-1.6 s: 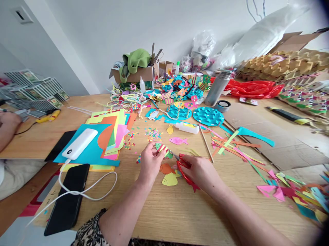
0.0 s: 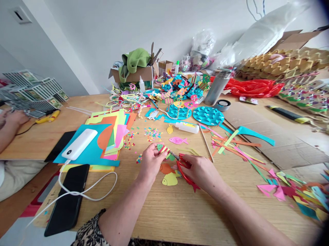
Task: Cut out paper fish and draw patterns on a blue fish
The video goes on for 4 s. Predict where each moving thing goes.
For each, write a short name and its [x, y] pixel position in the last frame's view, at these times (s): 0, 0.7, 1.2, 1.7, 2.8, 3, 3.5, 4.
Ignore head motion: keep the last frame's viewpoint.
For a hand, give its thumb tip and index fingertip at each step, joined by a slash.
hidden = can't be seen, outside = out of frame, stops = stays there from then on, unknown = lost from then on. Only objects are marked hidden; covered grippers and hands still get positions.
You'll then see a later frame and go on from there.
green paper fish with red and yellow stripes: [165, 150] [165, 150] [166, 151] [166, 152] [167, 153] [167, 153] [168, 154] [169, 156]

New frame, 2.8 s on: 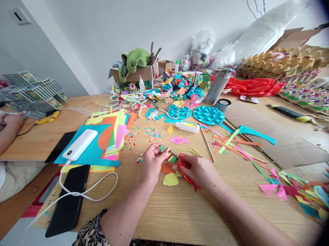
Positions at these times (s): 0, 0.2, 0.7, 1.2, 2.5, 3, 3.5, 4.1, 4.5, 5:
green paper fish with red and yellow stripes: [168, 153] [168, 153] [169, 154] [170, 156] [171, 157] [171, 157] [172, 157] [174, 161] stops
red-handled scissors: [181, 163] [181, 163] [182, 163] [181, 163] [180, 162] [182, 163] [187, 155] [194, 153] [188, 155] [189, 155]
left hand: [171, 152]/[164, 144] [171, 152]/[164, 144] [171, 150]/[163, 143] [170, 152]/[164, 144] [171, 154]/[164, 145] [172, 153]/[164, 144] [175, 154]/[166, 145] [177, 157]/[169, 146] [178, 157]/[170, 146] [175, 155]/[169, 146]
right hand: [175, 164]/[186, 170] [175, 163]/[185, 171] [175, 162]/[186, 170] [174, 164]/[185, 170] [173, 164]/[185, 170] [174, 164]/[187, 170] [175, 162]/[179, 155] [180, 153]/[185, 151] [175, 160]/[181, 154] [176, 159]/[180, 155]

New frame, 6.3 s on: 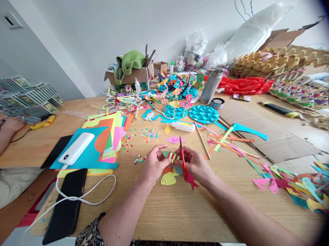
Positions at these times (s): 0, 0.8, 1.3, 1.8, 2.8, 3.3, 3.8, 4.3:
green paper fish with red and yellow stripes: [172, 156] [173, 158] [175, 159] [162, 145] [153, 139] [150, 136] [154, 118] [160, 118]
red-handled scissors: [182, 155] [185, 153] [188, 151] [219, 161] [230, 178] stops
left hand: [176, 159]/[168, 146] [173, 159]/[168, 147] [173, 162]/[170, 148] [162, 150]/[157, 140] [156, 145]/[152, 138] [156, 143]/[151, 138] [152, 141]/[148, 138] [154, 142]/[151, 140]
right hand: [171, 163]/[176, 156] [174, 158]/[178, 152] [177, 152]/[181, 149] [216, 161]/[221, 166] [223, 160]/[234, 171] [160, 137]/[164, 141] [164, 118]/[162, 122] [168, 116]/[165, 116]

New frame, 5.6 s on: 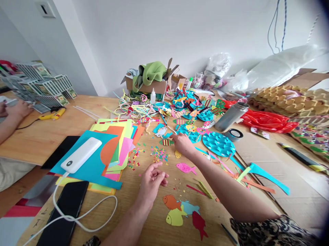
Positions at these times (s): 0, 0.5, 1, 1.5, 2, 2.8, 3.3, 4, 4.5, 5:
left hand: [167, 172]/[162, 164] [167, 172]/[163, 164] [167, 172]/[163, 164] [138, 160]/[147, 163] [142, 159]/[149, 164] [145, 159]/[147, 162] [160, 166]/[157, 164] [160, 168]/[157, 182] [169, 174]/[163, 166] [169, 175]/[160, 158]
right hand: [173, 139]/[170, 138] [169, 142]/[166, 141] [171, 145]/[167, 144] [165, 145]/[160, 140] [146, 166]/[149, 150] [157, 149]/[155, 151] [204, 157]/[199, 156] [213, 222]/[205, 227] [212, 236]/[208, 235] outside

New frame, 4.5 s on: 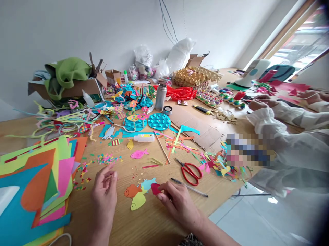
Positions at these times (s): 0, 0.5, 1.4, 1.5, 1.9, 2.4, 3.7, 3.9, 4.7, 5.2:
left hand: [117, 171]/[113, 166] [118, 171]/[107, 160] [116, 170]/[110, 163] [116, 170]/[109, 163] [116, 170]/[109, 163] [117, 170]/[110, 163] [124, 170]/[133, 148] [124, 171]/[133, 152] [130, 169]/[131, 154] [129, 167]/[128, 155]
right hand: [158, 194]/[159, 195] [163, 201]/[165, 209] [182, 156]/[177, 155] [175, 158]/[170, 153] [181, 147]/[179, 148] [186, 139]/[185, 141] [187, 144]/[185, 147] [185, 145]/[183, 148] [198, 146]/[194, 147] [192, 154]/[196, 158]

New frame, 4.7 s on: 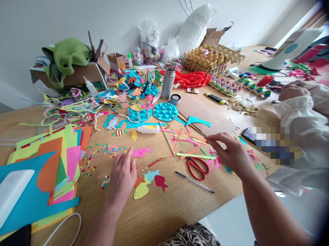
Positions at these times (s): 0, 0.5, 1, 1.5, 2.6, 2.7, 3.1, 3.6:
green paper strip: hidden hidden hidden [215, 138] [159, 167] [159, 167] [148, 160] [141, 158]
left hand: [133, 160]/[134, 146] [131, 159]/[131, 146] [129, 159]/[129, 146] [129, 158]/[129, 147] [155, 155]/[154, 156] [154, 155]/[154, 157] [145, 152]/[144, 152] [141, 152]/[139, 154]
right hand: [208, 141]/[203, 141] [199, 148]/[204, 152] [203, 145]/[208, 150] [207, 130]/[210, 134] [164, 178]/[170, 181] [164, 178]/[169, 182] [166, 163]/[161, 163] [157, 174]/[143, 173]

